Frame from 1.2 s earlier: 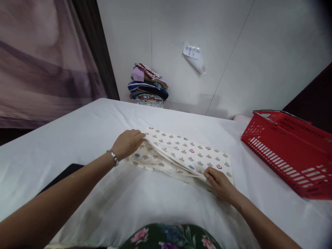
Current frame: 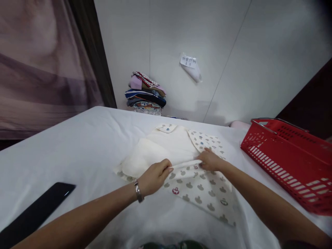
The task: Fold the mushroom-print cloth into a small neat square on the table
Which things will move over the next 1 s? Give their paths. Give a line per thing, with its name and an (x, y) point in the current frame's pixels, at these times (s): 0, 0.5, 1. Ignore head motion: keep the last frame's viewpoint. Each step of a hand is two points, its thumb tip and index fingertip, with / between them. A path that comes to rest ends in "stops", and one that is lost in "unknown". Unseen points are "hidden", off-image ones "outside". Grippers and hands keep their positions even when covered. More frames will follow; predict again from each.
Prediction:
cream mushroom-print cloth: (182, 163) (192, 168) (189, 182)
left hand: (172, 169)/(170, 175) (148, 231)/(148, 229) (150, 171)/(149, 173)
right hand: (202, 165)/(200, 164) (264, 148)/(261, 145) unknown

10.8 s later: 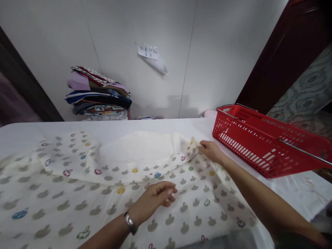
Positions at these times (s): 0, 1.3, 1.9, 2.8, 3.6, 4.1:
cream mushroom-print cloth: (127, 187) (110, 201) (111, 204) (103, 201) (114, 201) (126, 195)
left hand: (171, 188)/(176, 189) (170, 223)/(174, 211) (171, 193)/(174, 182) (190, 203)/(191, 197) (165, 169)/(168, 165) (157, 159)/(158, 160)
right hand: (199, 150)/(200, 154) (183, 162)/(184, 165) (222, 121)/(226, 122) (191, 207)/(190, 206) (236, 151)/(233, 149) (251, 144)/(249, 139)

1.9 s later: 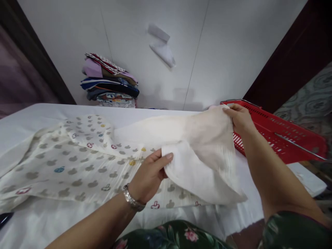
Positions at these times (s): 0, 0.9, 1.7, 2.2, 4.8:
cream mushroom-print cloth: (130, 163) (121, 165) (129, 165) (137, 163) (142, 153)
left hand: (175, 157)/(177, 153) (189, 167)/(189, 165) (169, 149)/(171, 146) (162, 141)/(163, 142) (121, 106)/(122, 111)
right hand: (222, 110)/(226, 112) (189, 172)/(188, 172) (230, 134)/(229, 133) (244, 130)/(244, 126) (273, 94)/(269, 94)

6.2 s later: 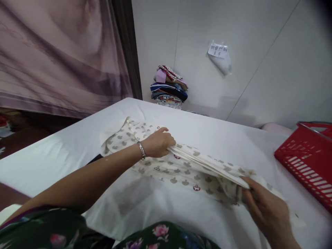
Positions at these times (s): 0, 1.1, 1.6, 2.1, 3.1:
cream mushroom-print cloth: (187, 165) (211, 172) (215, 198) (194, 168) (196, 177)
left hand: (167, 148)/(169, 148) (162, 144)/(166, 145) (154, 185)/(160, 185) (171, 129)/(170, 124) unknown
right hand: (245, 189)/(239, 179) (280, 175)/(281, 166) unknown

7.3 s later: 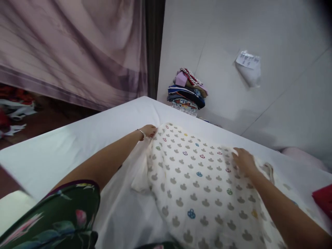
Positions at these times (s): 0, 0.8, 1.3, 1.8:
cream mushroom-print cloth: (207, 190) (220, 208) (233, 220) (216, 216)
left hand: (158, 129)/(158, 129) (150, 197)/(142, 194) (136, 180)/(137, 175) (97, 179)/(109, 176)
right hand: (233, 154)/(232, 150) (166, 191)/(161, 172) (165, 188)/(165, 170) (141, 226)/(142, 222)

